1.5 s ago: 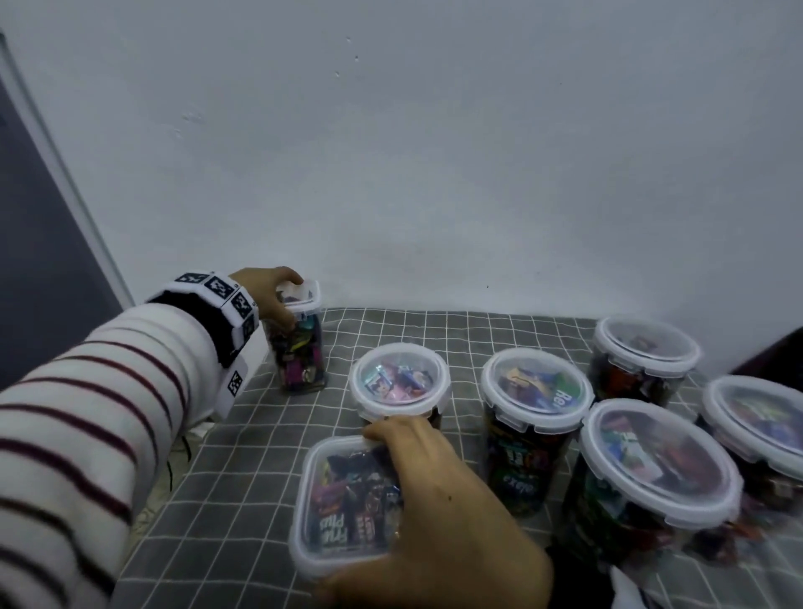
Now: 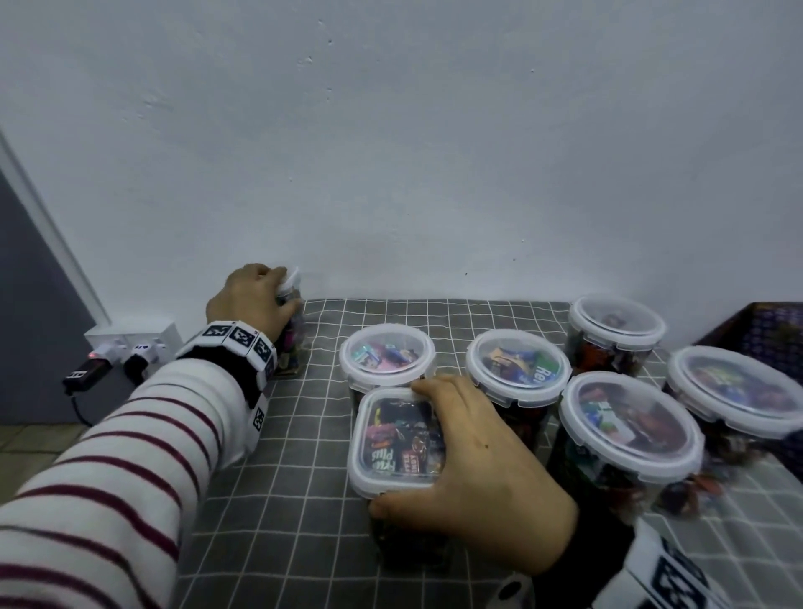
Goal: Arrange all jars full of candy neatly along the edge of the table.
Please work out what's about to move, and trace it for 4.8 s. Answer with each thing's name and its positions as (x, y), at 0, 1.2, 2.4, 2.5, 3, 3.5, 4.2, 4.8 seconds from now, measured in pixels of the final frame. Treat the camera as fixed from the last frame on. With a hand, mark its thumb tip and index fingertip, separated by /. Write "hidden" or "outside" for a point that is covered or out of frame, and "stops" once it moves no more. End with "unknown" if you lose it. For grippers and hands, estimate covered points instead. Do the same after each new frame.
square candy jar with white lid: (289, 329) (269, 306) stops
square candy jar with white lid: (401, 477) (402, 480) (381, 441) (364, 418) (339, 352) (337, 320) (328, 316) (329, 301)
round jar with pink candy: (386, 372) (386, 372) (247, 397) (238, 393) (239, 384) (236, 377) (237, 377) (293, 406)
round candy jar with green wrapper: (516, 392) (516, 392) (516, 392) (516, 392) (516, 392) (516, 392) (516, 392) (493, 421)
left hand: (294, 294)/(282, 274) (341, 338)/(353, 321) (289, 401)/(236, 358) (283, 396)/(229, 358) (271, 394)/(220, 360) (273, 397)/(225, 354) (272, 394)/(226, 354) (333, 416)/(284, 361)
right hand: (360, 509)/(388, 370) (361, 511)/(402, 370) (361, 457)/(396, 345) (346, 435)/(380, 331) (325, 348)/(355, 286) (323, 318)/(349, 264) (323, 309)/(359, 242) (452, 367)/(488, 315)

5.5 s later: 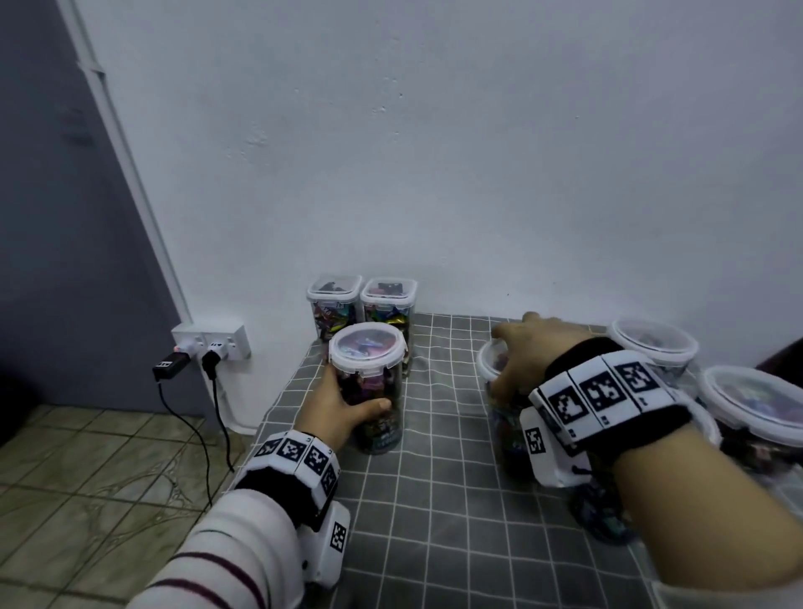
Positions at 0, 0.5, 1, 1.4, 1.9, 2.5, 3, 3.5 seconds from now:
round jar with pink candy: (370, 385) (369, 384) (366, 383) (368, 384) (382, 387) (410, 388) (395, 373) (396, 370)
round candy jar with green wrapper: (508, 404) (447, 337) (436, 326) (439, 324) (448, 320) stops
round candy jar with white lid: (615, 496) (615, 496) (615, 496) (615, 496) (615, 496) (631, 463) (543, 361) (507, 325)
left hand: (387, 403)/(352, 351) (382, 404)/(355, 348) (379, 404)/(349, 348) (380, 407)/(351, 350) (400, 406)/(365, 355) (432, 403)/(390, 355) (414, 392)/(375, 345) (413, 392)/(379, 346)
right hand: (491, 394)/(493, 342) (435, 327)/(448, 288) (426, 325)/(438, 282) (431, 317)/(448, 292) (543, 346)/(540, 303) (652, 462)/(595, 370) (546, 346)/(542, 298) (493, 309)/(513, 291)

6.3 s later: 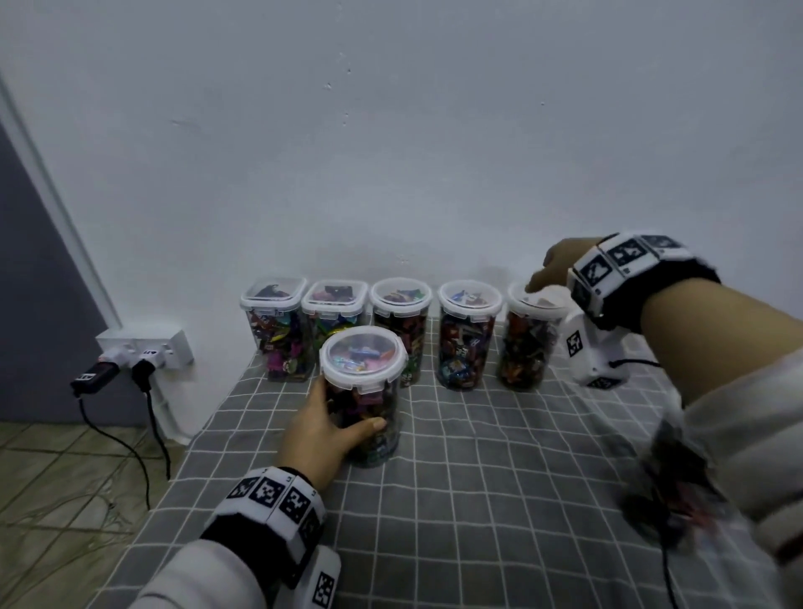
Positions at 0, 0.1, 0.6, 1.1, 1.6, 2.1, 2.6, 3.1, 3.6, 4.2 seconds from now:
round jar with pink candy: (364, 394) (364, 393) (381, 393) (473, 383) (505, 382) (504, 383) (505, 383) (588, 390) (694, 369) (682, 346)
round candy jar with white lid: (684, 477) (684, 477) (684, 477) (715, 472) (658, 362) (604, 336) (614, 336) (645, 321) (647, 337) (627, 337)
left hand: (383, 420)/(349, 365) (386, 421)/(346, 365) (400, 417)/(358, 369) (494, 405)/(450, 355) (525, 408)/(483, 353) (520, 409)/(485, 354) (523, 410)/(485, 356) (616, 416)/(569, 360) (650, 359)/(630, 310) (642, 327)/(599, 282)
right hand: (538, 297)/(537, 281) (547, 266)/(565, 252) (694, 410)/(680, 334) (717, 454)/(686, 367) (654, 340)/(672, 296) (586, 311)/(622, 291) (610, 308)/(648, 283) (580, 399)/(610, 335) (673, 368)/(730, 327) (666, 340)/(722, 318)

